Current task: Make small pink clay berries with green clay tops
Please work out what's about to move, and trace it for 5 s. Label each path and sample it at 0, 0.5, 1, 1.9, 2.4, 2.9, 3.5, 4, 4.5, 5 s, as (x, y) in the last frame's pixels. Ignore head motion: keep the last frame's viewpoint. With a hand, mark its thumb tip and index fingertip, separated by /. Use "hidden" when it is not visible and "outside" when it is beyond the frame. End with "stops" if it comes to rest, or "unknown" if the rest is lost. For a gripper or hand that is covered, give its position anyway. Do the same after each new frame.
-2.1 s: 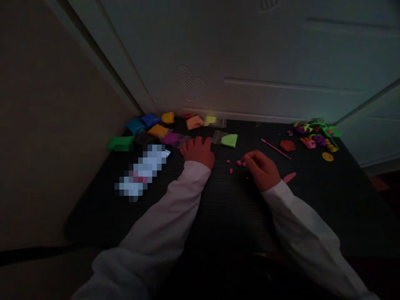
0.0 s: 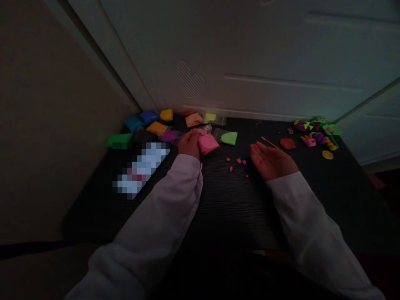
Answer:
bag of pink clay: (221, 154) (215, 148) (215, 137) stops
right hand: (267, 146)/(263, 142) (260, 148)/(263, 141) (265, 142)/(264, 143) (267, 147)/(266, 153) (267, 148)/(265, 152) (275, 139)/(269, 154) (269, 143)/(264, 150) (263, 147)/(258, 147) (263, 150)/(261, 152) (266, 144)/(261, 156)

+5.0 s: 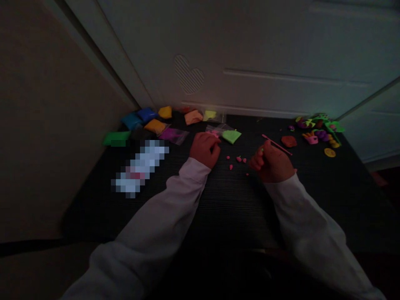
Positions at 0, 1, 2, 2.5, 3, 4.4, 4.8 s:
tiny green clay piece: hidden hidden (220, 190) (221, 188) (223, 187) hidden (225, 182)
right hand: (266, 142)/(261, 155) (225, 181)/(230, 179) (227, 203)/(219, 192) (228, 201)/(221, 189) (231, 196)/(225, 184) (233, 192)/(226, 184) (233, 193)/(225, 184)

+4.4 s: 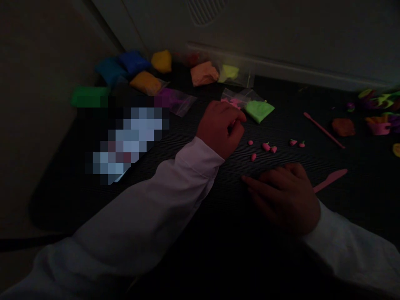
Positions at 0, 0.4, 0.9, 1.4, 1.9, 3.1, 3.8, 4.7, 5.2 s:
right hand: (253, 192)/(243, 179) (253, 194)/(243, 179) (250, 200)/(239, 185) (251, 198)/(240, 182) (251, 201)/(240, 183) (256, 195)/(245, 180) (257, 198)/(246, 181) (263, 192)/(254, 177) (255, 177)/(249, 171)

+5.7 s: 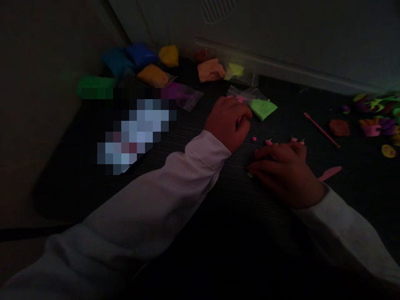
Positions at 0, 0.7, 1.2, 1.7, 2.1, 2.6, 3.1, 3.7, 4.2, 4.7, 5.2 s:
tiny green clay piece: (250, 174) (265, 161) (283, 146) (278, 141) (280, 147) (283, 148) (284, 144) (281, 146) (282, 145) (270, 135) (269, 133)
small pink clay berry: (256, 152) (256, 152) (256, 152) (256, 152) (256, 152) (256, 152) (256, 152) (256, 152) (256, 152) (256, 152) (267, 149)
left hand: (245, 120)/(250, 119) (253, 121)/(259, 120) (285, 156)/(278, 147) (276, 147)/(275, 146) (276, 152)/(278, 149) (278, 155)/(287, 145) (280, 151)/(279, 145) (278, 148)/(274, 146) (280, 151)/(276, 145) (270, 134)/(265, 134) (270, 133)/(263, 133)
right hand: (256, 172)/(250, 171) (272, 162)/(267, 157) (289, 145)/(285, 145) (284, 156)/(283, 136) (283, 152)/(279, 147) (289, 148)/(286, 150) (286, 149)/(282, 149) (286, 149)/(280, 148) (285, 148)/(279, 149) (268, 155)/(267, 144) (269, 154)/(267, 149)

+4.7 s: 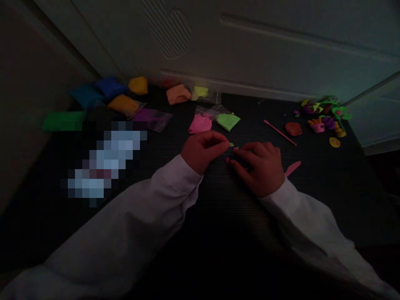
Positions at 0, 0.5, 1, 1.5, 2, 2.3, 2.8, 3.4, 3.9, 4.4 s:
tiny green clay piece: (231, 145) (230, 144) (235, 154) (234, 153) (237, 152) (239, 152) (237, 147) stops
small pink clay berry: (227, 160) (234, 157) (240, 153) (239, 154) (242, 152) stops
left hand: (231, 145)/(228, 145) (231, 144)/(226, 144) (234, 153)/(232, 152) (234, 153)/(232, 152) (237, 158)/(237, 151) (239, 157)/(238, 151) (239, 156)/(239, 153) (237, 151)/(239, 148) stops
right hand: (235, 162)/(234, 152) (235, 161)/(233, 157) (240, 159)/(239, 152) (238, 161)/(239, 153) (241, 157)/(241, 151) stops

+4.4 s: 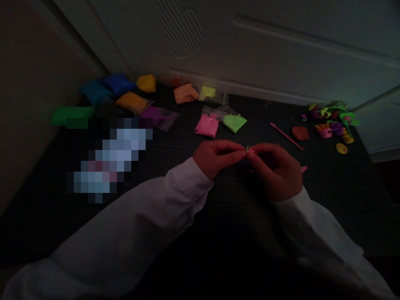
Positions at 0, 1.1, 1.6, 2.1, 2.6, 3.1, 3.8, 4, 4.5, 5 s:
tiny green clay piece: (247, 148) (248, 152) (248, 154) (249, 153) (250, 153) (250, 156) (252, 154) (252, 155) (252, 158) (252, 160)
small pink clay berry: (250, 152) (252, 153) (247, 148) (247, 150) (248, 151) (248, 154) (248, 154) (249, 155) (250, 160) (249, 162)
right hand: (250, 159)/(250, 151) (251, 160)/(252, 150) (253, 160)/(254, 146) (250, 160)/(251, 152) (251, 160)/(253, 151) (254, 158)/(252, 156) (261, 157)/(256, 149) (252, 163)/(252, 153) (249, 167)/(252, 155) (255, 165)/(254, 157)

